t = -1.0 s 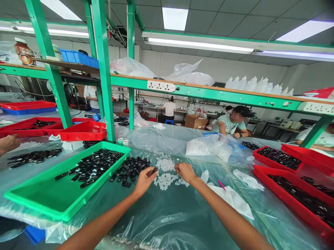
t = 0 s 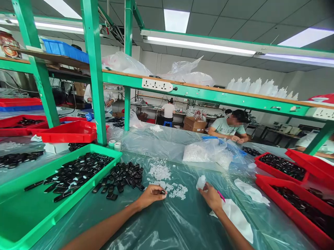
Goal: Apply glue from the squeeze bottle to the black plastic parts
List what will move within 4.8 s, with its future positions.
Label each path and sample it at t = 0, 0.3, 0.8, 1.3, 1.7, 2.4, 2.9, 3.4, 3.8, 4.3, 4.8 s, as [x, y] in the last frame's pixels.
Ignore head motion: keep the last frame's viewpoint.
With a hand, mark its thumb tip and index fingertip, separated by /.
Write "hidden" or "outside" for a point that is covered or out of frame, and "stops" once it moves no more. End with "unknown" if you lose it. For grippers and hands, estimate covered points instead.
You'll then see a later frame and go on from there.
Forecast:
translucent glue squeeze bottle: [201, 183] [200, 177] [200, 177] [200, 177] [200, 177] [185, 186] [181, 197] [179, 198] [179, 199] [179, 200] [182, 198]
black plastic shell: [160, 192] [161, 195] [163, 196] [163, 197] stops
right hand: [200, 187]/[202, 187] [208, 186]/[211, 178] unknown

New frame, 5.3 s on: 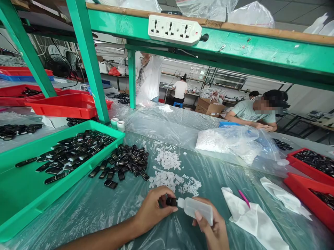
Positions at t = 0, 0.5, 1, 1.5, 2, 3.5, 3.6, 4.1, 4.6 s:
translucent glue squeeze bottle: [196, 209] [198, 211] [217, 188] [223, 187] stops
black plastic shell: [171, 201] [170, 200] [170, 203] [173, 217] [174, 218] [169, 195] [171, 196] [172, 200] [173, 202]
small white plastic insert: hidden hidden hidden hidden hidden hidden hidden [185, 194] [180, 200]
left hand: [179, 208]/[176, 201] [177, 206]/[176, 199] [179, 209]/[178, 203] [181, 224]/[182, 219] [181, 229]/[183, 220] [175, 196]/[175, 206] [175, 197]/[175, 206] [173, 191]/[178, 209] [178, 204]/[182, 213]
right hand: [197, 206]/[194, 201] [201, 208]/[195, 201] [211, 190]/[217, 183] [222, 186]/[236, 184] [175, 191]/[172, 190] [186, 194]/[183, 187] [187, 194]/[183, 191] [186, 194]/[186, 197] [186, 199]/[182, 195]

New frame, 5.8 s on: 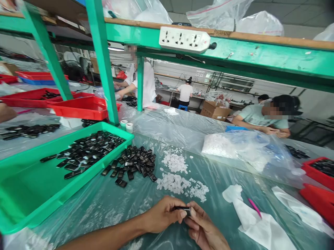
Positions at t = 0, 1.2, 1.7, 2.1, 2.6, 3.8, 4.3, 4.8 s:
black plastic shell: [152, 177] [152, 177] [152, 177] [152, 178] [158, 170] [187, 192] [190, 202] [183, 198]
left hand: [188, 210]/[186, 225] [148, 152]/[152, 150] [119, 161]/[123, 153] [146, 179]/[156, 173] [160, 173]/[160, 169] [187, 187]/[196, 194] [191, 197]/[194, 194] [187, 198]/[188, 200]
right hand: [193, 209]/[189, 207] [204, 196]/[199, 196] [205, 196]/[199, 196] [207, 195]/[202, 195] [206, 196]/[201, 196] [201, 205]/[198, 194] [198, 205]/[195, 192] [197, 198]/[191, 196]

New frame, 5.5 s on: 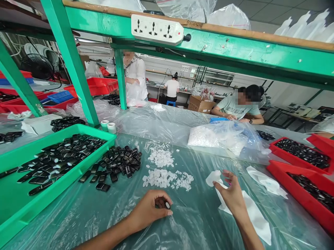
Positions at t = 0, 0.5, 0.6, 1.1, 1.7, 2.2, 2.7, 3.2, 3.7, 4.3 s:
translucent glue squeeze bottle: [213, 178] [209, 178] [204, 180] [190, 188] [187, 195] [188, 197] stops
black plastic shell: [164, 203] [167, 204] [167, 202] [166, 195] [165, 195] [165, 195] [165, 196] [164, 196] stops
left hand: [174, 212]/[173, 207] [173, 210]/[171, 204] [173, 209]/[173, 201] [170, 199]/[171, 193] [170, 199]/[171, 193] [171, 199]/[172, 194] [171, 199]/[171, 194] [170, 200]/[168, 197] [171, 202]/[171, 200] [169, 201]/[169, 199]
right hand: [215, 179]/[223, 171] [207, 179]/[206, 174] [207, 179]/[200, 178] [195, 185]/[193, 190] [186, 192]/[187, 192] [187, 194]/[187, 192] [186, 194]/[187, 193] stops

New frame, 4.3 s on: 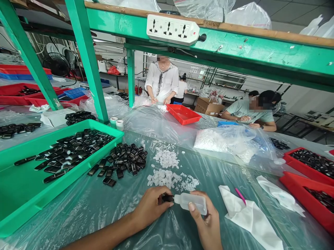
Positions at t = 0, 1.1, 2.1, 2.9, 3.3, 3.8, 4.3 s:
left hand: [174, 203]/[174, 201] [175, 202]/[179, 193] [176, 203]/[179, 194] [175, 204]/[176, 198] [176, 204]/[176, 197] [175, 204]/[173, 200] [176, 204]/[179, 197]
right hand: [192, 201]/[192, 197] [191, 201]/[193, 195] [198, 197]/[195, 194] [189, 206]/[191, 198] [196, 199]/[196, 196] [189, 206]/[192, 199] [192, 204]/[194, 199]

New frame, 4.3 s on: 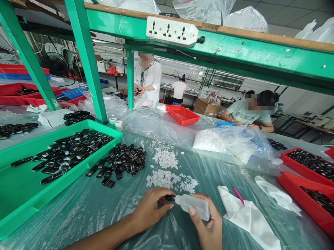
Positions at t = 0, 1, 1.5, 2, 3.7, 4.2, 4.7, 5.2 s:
translucent glue squeeze bottle: [194, 206] [192, 207] [192, 205] [197, 199] hidden [215, 183] stops
black plastic shell: [169, 199] [167, 200] [168, 199] [169, 197] [169, 197] [173, 202] [174, 209] [173, 206]
pink-handled pick tool: [239, 196] [239, 196] [239, 196] [239, 196] [239, 196] [241, 192] [253, 182] [217, 202]
left hand: [175, 204]/[178, 197] [174, 204]/[175, 201] [175, 204]/[175, 199] [175, 202]/[173, 197] [175, 203]/[175, 199] [177, 206]/[177, 207] [177, 213]/[179, 209] [178, 211]/[181, 207]
right hand: [191, 204]/[193, 199] [189, 205]/[191, 200] [191, 204]/[193, 199] [199, 195]/[195, 193] unknown

